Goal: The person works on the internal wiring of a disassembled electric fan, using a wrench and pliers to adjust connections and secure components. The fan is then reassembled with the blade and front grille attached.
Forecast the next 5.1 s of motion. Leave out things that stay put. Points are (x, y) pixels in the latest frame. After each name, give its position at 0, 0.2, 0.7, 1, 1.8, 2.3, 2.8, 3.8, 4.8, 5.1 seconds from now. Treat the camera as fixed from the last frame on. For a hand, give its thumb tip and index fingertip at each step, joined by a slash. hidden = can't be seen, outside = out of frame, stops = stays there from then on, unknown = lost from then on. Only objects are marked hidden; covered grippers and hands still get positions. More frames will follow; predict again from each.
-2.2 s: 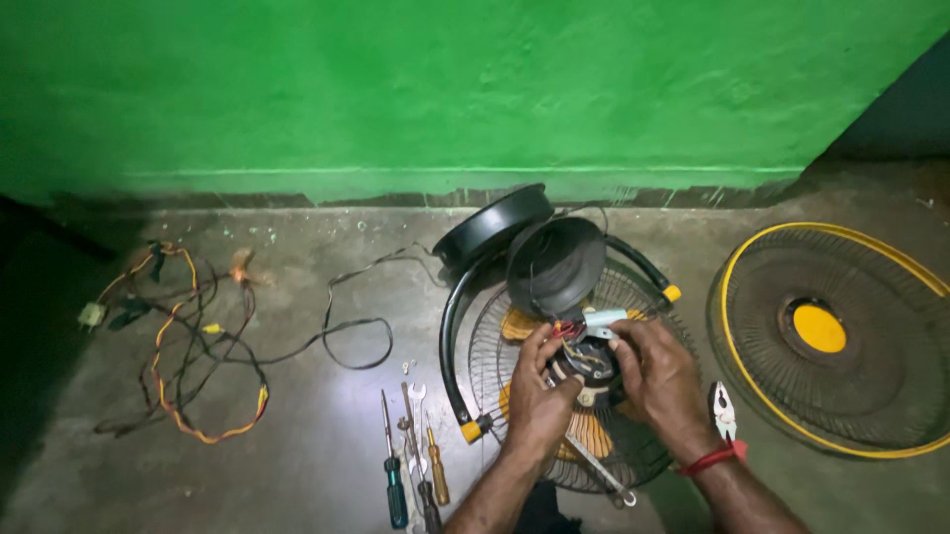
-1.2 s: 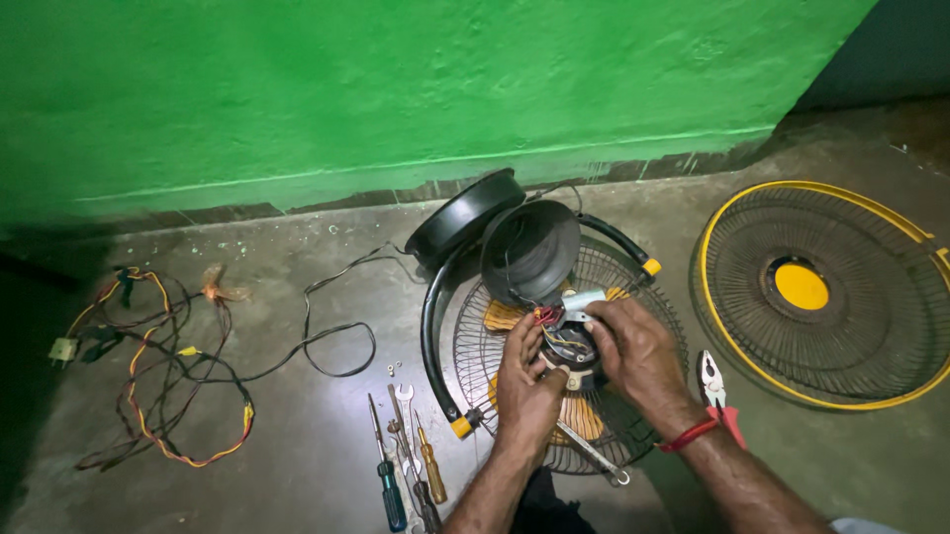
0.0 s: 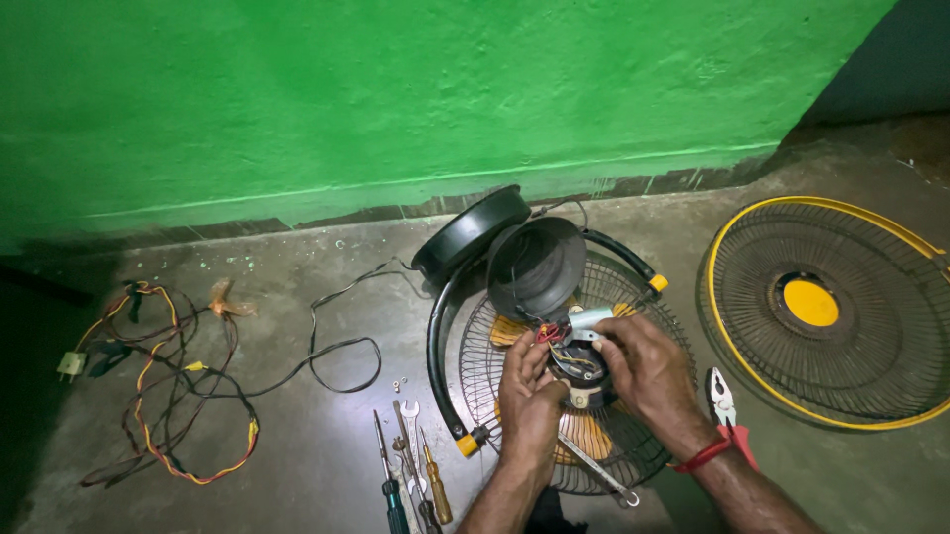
small flat metal bracket: (585, 335) (585, 336) (589, 334) (590, 338) (590, 340) (591, 338) (601, 332) (518, 371) hidden hidden
left hand: (563, 388)/(530, 333) (566, 387)/(532, 331) (558, 386)/(527, 335) (552, 373)/(541, 347) (558, 373)/(547, 345) (559, 379)/(547, 344) (563, 378)/(546, 341) (489, 370)/(494, 352) (419, 363)/(414, 349) (413, 356)/(418, 348)
right hand: (599, 344)/(601, 330) (601, 343)/(600, 328) (615, 351)/(611, 325) (626, 354)/(622, 331) (624, 344)/(624, 331) (614, 352)/(621, 331) (629, 351)/(636, 334) (547, 390)/(556, 375) (429, 415)/(434, 408) (438, 423)/(442, 415)

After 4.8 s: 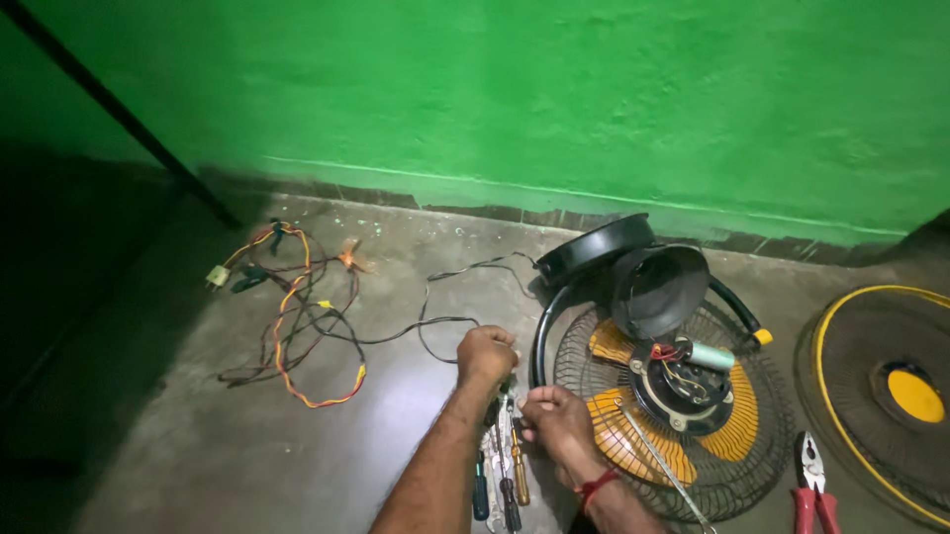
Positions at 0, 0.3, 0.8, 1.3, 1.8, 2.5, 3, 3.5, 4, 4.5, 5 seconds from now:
long silver ring wrench: (663, 466) (663, 466) (663, 466) (663, 466) (647, 445) (652, 449) (708, 450) (776, 439) (766, 445) (759, 453) (769, 425)
left hand: (516, 355)/(512, 341) (507, 348)/(511, 342) (517, 356)/(515, 347) (529, 349)/(528, 336) (582, 395)/(587, 376) (604, 408)/(609, 422) (641, 416)/(648, 421) (695, 458)/(679, 391) (687, 445)/(683, 387) (694, 446)/(692, 391) (691, 446)/(689, 393)
right hand: (521, 404)/(525, 400) (527, 415)/(530, 409) (551, 425)/(554, 418) (630, 439)/(634, 430) (654, 465)/(659, 449) (656, 466)/(662, 445) (710, 462)/(696, 435) (766, 454)/(749, 417) (751, 452)/(736, 422) (745, 461)/(730, 426) (765, 435)/(739, 407)

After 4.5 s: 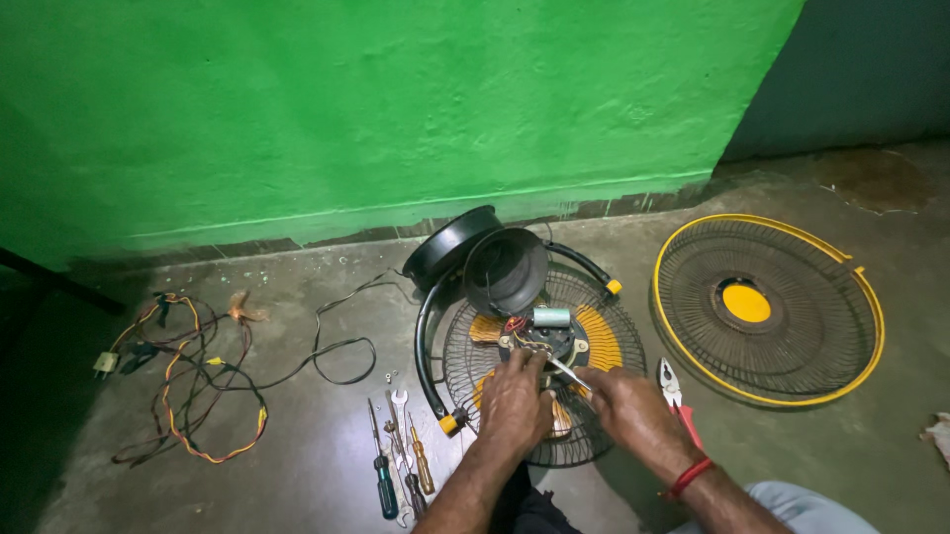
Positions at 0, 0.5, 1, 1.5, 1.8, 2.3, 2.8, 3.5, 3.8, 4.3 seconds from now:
long silver ring wrench: (589, 389) (592, 366) (589, 360) (582, 355) (584, 353) (579, 368) (562, 401) (563, 409) (560, 421) (576, 392)
left hand: (548, 398)/(541, 350) (546, 398)/(540, 353) (548, 399)/(539, 357) (546, 400)/(540, 357) (544, 402)/(538, 351) (538, 399)/(534, 345) (534, 396)/(543, 353) (522, 398)/(540, 352) (523, 399)/(539, 357) (521, 392)/(539, 356)
right hand: (593, 398)/(579, 372) (609, 372)/(586, 353) (607, 366)/(587, 348) (610, 362)/(586, 346) (611, 363)/(586, 345) (613, 378)/(588, 355) (583, 393)/(575, 378) (576, 395)/(569, 398) (575, 400)/(568, 403) (588, 384)/(577, 389)

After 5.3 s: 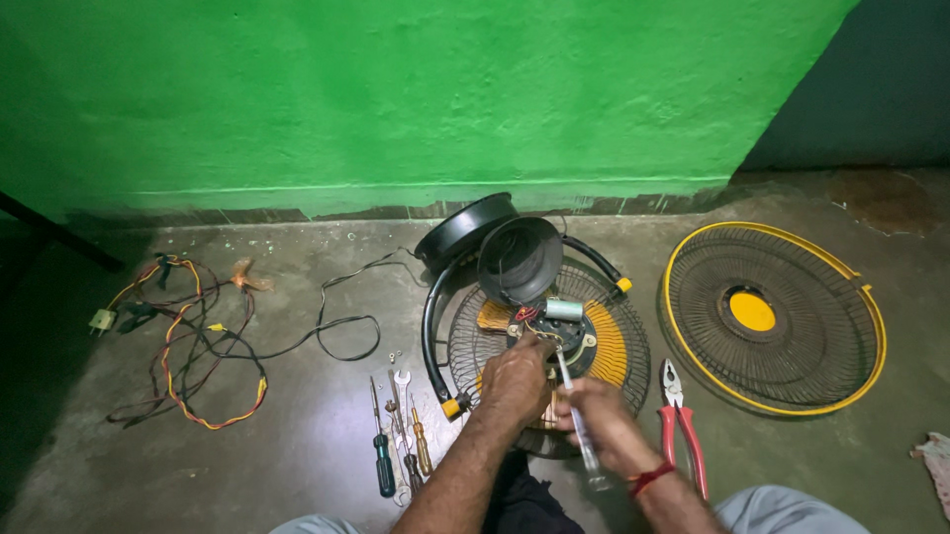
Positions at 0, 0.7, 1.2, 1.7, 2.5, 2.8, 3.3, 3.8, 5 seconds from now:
long silver ring wrench: (577, 415) (551, 415) (601, 391) (558, 414) (549, 416) (601, 387) (561, 418) (603, 384) (619, 375)
left hand: (541, 380)/(556, 342) (546, 399)/(557, 344) (543, 384)/(560, 346) (545, 395)/(555, 345) (551, 389)/(561, 340) (536, 379)/(560, 344) (550, 406)/(558, 343) (539, 387)/(555, 345) (486, 362)/(444, 327)
right hand: (572, 394)/(563, 396) (553, 394)/(542, 396) (597, 381)/(589, 383) (558, 391)/(548, 396) (550, 393)/(540, 399) (600, 383)/(588, 387) (562, 397)/(552, 401) (604, 381)/(594, 376) (619, 382)/(627, 378)

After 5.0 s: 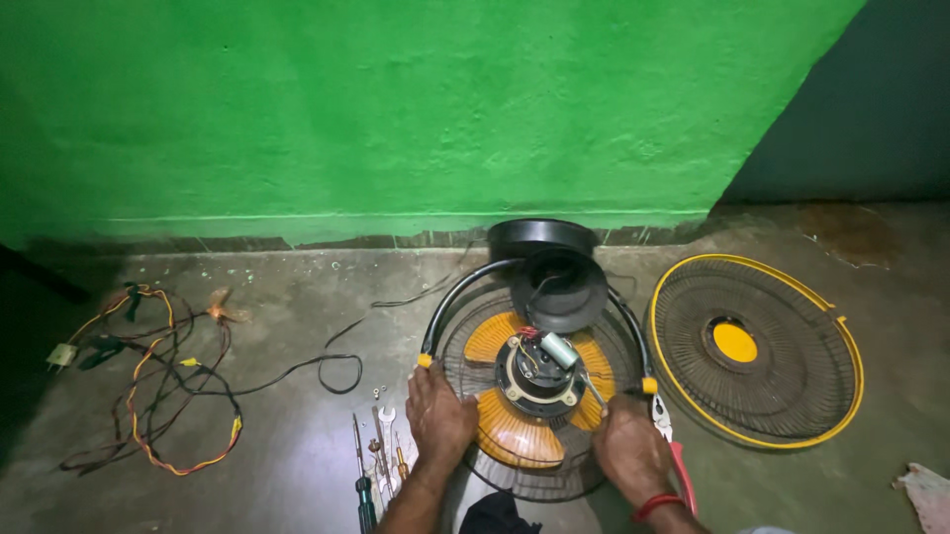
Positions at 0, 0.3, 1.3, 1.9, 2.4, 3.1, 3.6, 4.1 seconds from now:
long silver ring wrench: (607, 409) (610, 391) (613, 383) (607, 383) (623, 361) (593, 406) (570, 440) (570, 440)
left hand: (473, 399)/(430, 363) (539, 389)/(507, 341) (560, 393)/(515, 339) (560, 392)/(515, 339) (557, 395)/(515, 339) (515, 419)/(504, 385) (558, 390)/(527, 337) (542, 369)/(530, 351)
right hand: (607, 417)/(615, 412) (605, 383)/(595, 386) (606, 372)/(589, 374) (598, 375)/(589, 363) (622, 364)/(607, 344) (537, 438)/(532, 422) (581, 343)/(580, 335) (567, 345)/(567, 339)

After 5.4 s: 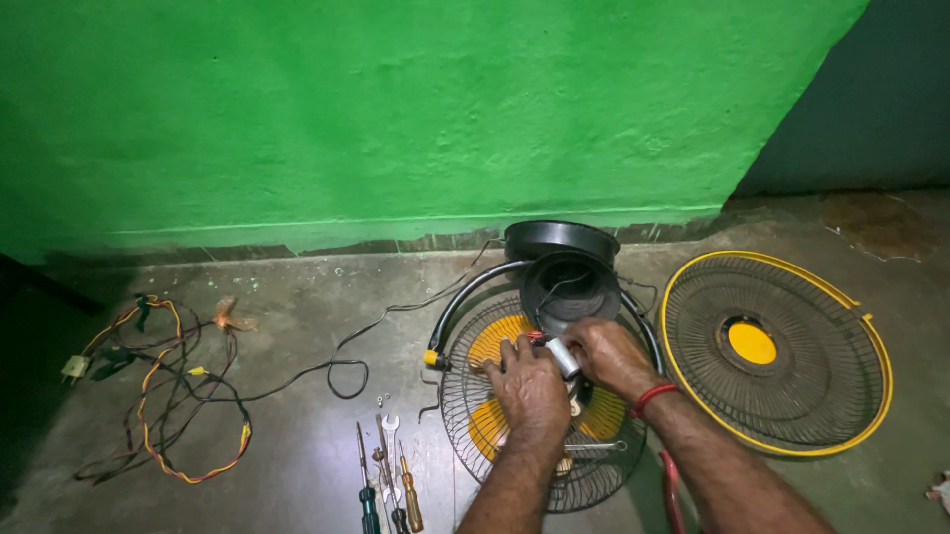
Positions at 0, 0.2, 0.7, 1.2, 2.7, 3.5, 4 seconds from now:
left hand: (552, 381)/(539, 352) (555, 383)/(542, 355) (554, 379)/(541, 356) (562, 364)/(554, 335) (596, 359)/(571, 329) stops
right hand: (572, 350)/(566, 341) (575, 350)/(575, 341) (576, 349)/(574, 340) (585, 369)/(576, 351) (584, 376)/(575, 357) stops

